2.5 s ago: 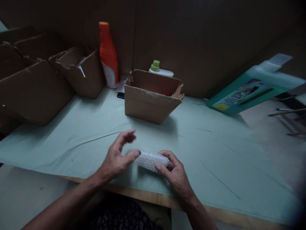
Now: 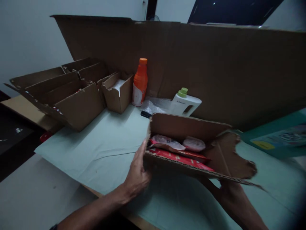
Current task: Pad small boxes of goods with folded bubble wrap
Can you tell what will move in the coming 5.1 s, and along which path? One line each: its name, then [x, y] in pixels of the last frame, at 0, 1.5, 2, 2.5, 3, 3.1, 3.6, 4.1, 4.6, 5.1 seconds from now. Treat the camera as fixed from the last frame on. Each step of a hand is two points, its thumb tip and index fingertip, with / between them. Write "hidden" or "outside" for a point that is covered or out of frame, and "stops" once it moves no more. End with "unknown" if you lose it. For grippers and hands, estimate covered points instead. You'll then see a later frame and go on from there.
bubble wrap strip: [194, 144] [99, 102] stops
cardboard box with red snack packets: [191, 153] [86, 114] stops
black smartphone: [146, 114] [146, 114] [146, 114] [148, 106] [140, 121] [140, 127] [141, 127] [141, 127] [139, 126] [138, 122]
bubble wrap sheet: [157, 107] [160, 107] [166, 117] stops
left hand: [153, 163]/[148, 141] [145, 126]/[147, 121] [141, 122]/[137, 111] [141, 122]/[140, 112] [136, 115]/[143, 118] [136, 118]/[145, 121] [134, 119]/[145, 121] [133, 120]/[145, 122] [132, 119]/[143, 119] [128, 120]/[142, 120]
right hand: [200, 172]/[202, 159] [157, 115]/[158, 115] [145, 119]/[149, 116] [148, 110]/[148, 111] [146, 124]/[145, 124] [143, 135]/[142, 132] [148, 128]/[146, 123] [147, 131]/[146, 124] [148, 131]/[144, 134] [144, 128]/[142, 130]

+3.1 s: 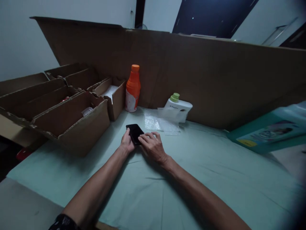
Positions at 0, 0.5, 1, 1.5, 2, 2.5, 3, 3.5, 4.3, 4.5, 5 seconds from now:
black smartphone: [135, 134] [135, 135] [136, 136] [135, 134] [134, 131] [129, 120] [125, 120] [126, 120] [129, 121] [130, 122] [141, 116]
left hand: [131, 125]/[140, 128] [128, 127]/[140, 128] [128, 128]/[140, 129] [126, 127]/[137, 126] [122, 127]/[137, 126] [141, 134]/[147, 141] [144, 142]/[149, 145] [126, 129]/[122, 123] [129, 129]/[121, 119] [130, 130]/[121, 120] [141, 124]/[133, 114]
right hand: [140, 143]/[138, 140] [144, 136]/[141, 130] [143, 139]/[141, 131] [144, 138]/[140, 141] [140, 136]/[138, 138] [132, 124]/[134, 126] [126, 125]/[127, 123] [139, 128]/[136, 126] [150, 130]/[151, 128] stops

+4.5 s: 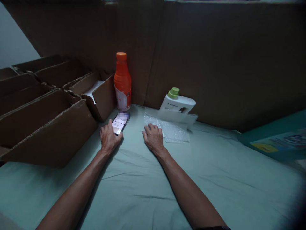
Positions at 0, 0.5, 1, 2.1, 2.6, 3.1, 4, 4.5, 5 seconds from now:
black smartphone: [120, 123] [133, 116] stops
bubble wrap sheet: hidden hidden hidden [162, 190] [162, 193] [140, 160] [129, 156] [149, 126] [159, 125]
bubble wrap sheet: hidden hidden hidden [177, 157] [207, 129] [183, 142] [180, 154] [174, 132] [173, 129]
bubble wrap sheet: [167, 130] [167, 130] [167, 130] [163, 151] [163, 151] [174, 162] [187, 162] [179, 135] [176, 134]
left hand: [120, 133]/[110, 120] [133, 124]/[124, 114] [137, 130]/[128, 118] [134, 196]/[138, 186] [138, 190]/[143, 185] [123, 178]/[124, 176] [117, 177]/[119, 174] [122, 140]/[124, 135] [151, 133]/[154, 128]
right hand: [144, 132]/[144, 129] [144, 132]/[145, 129] [144, 132]/[143, 129] [187, 175]/[183, 174] [207, 140]/[199, 141] [178, 163]/[181, 155] [178, 161]/[174, 156] [159, 135]/[159, 130] [158, 134]/[157, 128]

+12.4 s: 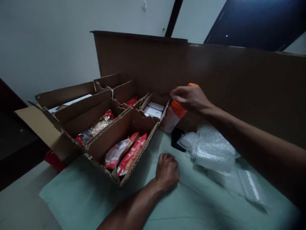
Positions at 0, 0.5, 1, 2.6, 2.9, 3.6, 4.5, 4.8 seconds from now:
cardboard box with red snack packets: [124, 147] [124, 147] [124, 147] [124, 147] [125, 164] outside [253, 216] [246, 190]
bubble wrap strip: hidden hidden [138, 66] [210, 122] outside outside stops
right hand: [174, 96]/[170, 96] [111, 82]/[119, 89] [155, 66]/[147, 60] [220, 131]/[206, 121] outside outside outside [255, 226]/[250, 208]

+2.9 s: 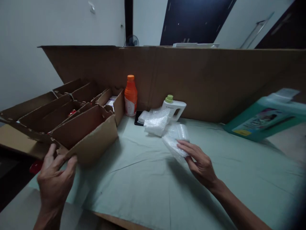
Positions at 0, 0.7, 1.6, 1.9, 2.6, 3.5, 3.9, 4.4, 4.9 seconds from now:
cardboard box with red snack packets: [86, 135] [158, 177] [168, 141] [167, 130] stops
bubble wrap strip: [175, 146] [213, 175] [213, 175] [213, 175] [190, 178] [170, 188] [164, 180] [166, 188] [167, 201]
left hand: [76, 155]/[74, 158] [127, 192]/[119, 172] [152, 155]/[147, 145] [152, 144]/[148, 133] [171, 209]/[161, 180] [142, 201]/[142, 183] [168, 199]/[164, 186] [154, 209]/[162, 190] outside
right hand: [187, 153]/[175, 144] [202, 208]/[204, 179] [183, 162]/[182, 155] [178, 148]/[178, 142] [195, 179]/[186, 172] [184, 166]/[180, 162] [163, 153]/[160, 153] [171, 168]/[164, 159] [169, 180]/[162, 171]

